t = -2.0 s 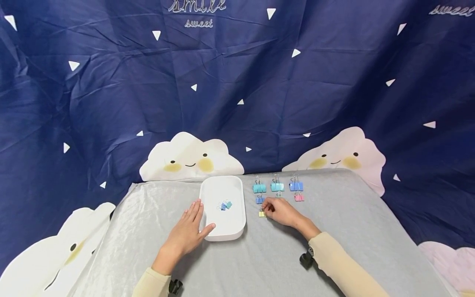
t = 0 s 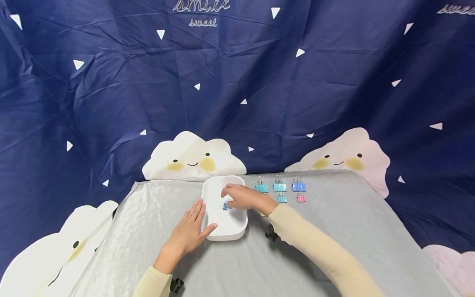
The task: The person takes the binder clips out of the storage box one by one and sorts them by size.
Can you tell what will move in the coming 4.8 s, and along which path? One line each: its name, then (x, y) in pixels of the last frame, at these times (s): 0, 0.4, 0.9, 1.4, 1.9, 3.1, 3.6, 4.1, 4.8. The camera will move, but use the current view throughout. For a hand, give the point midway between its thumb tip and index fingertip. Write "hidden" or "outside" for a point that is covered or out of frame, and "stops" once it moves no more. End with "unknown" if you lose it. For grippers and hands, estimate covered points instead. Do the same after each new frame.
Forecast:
small teal binder clip: (229, 205) (227, 206) (227, 205) (226, 204) (225, 204) (243, 196) (262, 197) (274, 200) (281, 209)
right hand: (230, 201) (230, 209) (232, 206) (231, 204) (231, 200) (250, 194) (267, 195) (280, 199) (287, 207)

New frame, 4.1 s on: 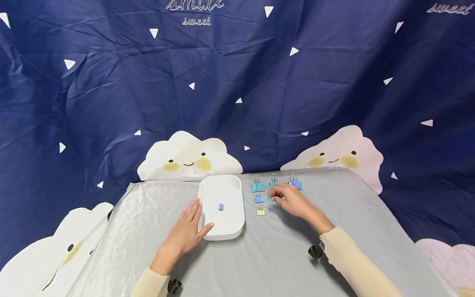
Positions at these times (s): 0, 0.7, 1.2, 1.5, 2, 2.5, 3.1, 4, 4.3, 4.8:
small teal binder clip: (270, 199) (277, 207) (281, 210) stops
right hand: (276, 197) (283, 205) (288, 208) (288, 208) (288, 206) (288, 203) (266, 192) (224, 196) (220, 201) (221, 205)

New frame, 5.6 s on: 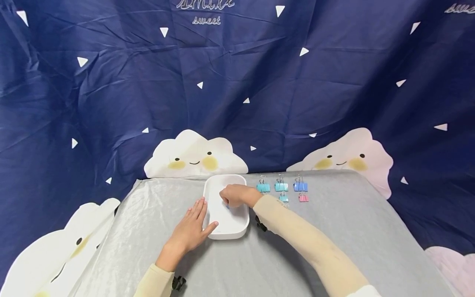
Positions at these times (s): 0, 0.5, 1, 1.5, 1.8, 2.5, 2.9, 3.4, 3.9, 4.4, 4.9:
small blue binder clip: (226, 205) (226, 203) (226, 204) (229, 203) (233, 199) (249, 189) (261, 190) (278, 191) (300, 201) (305, 209) (306, 211)
right hand: (235, 203) (232, 202) (232, 201) (235, 201) (238, 196) (255, 188) (267, 188) (286, 190) (307, 200) (314, 208) (314, 210)

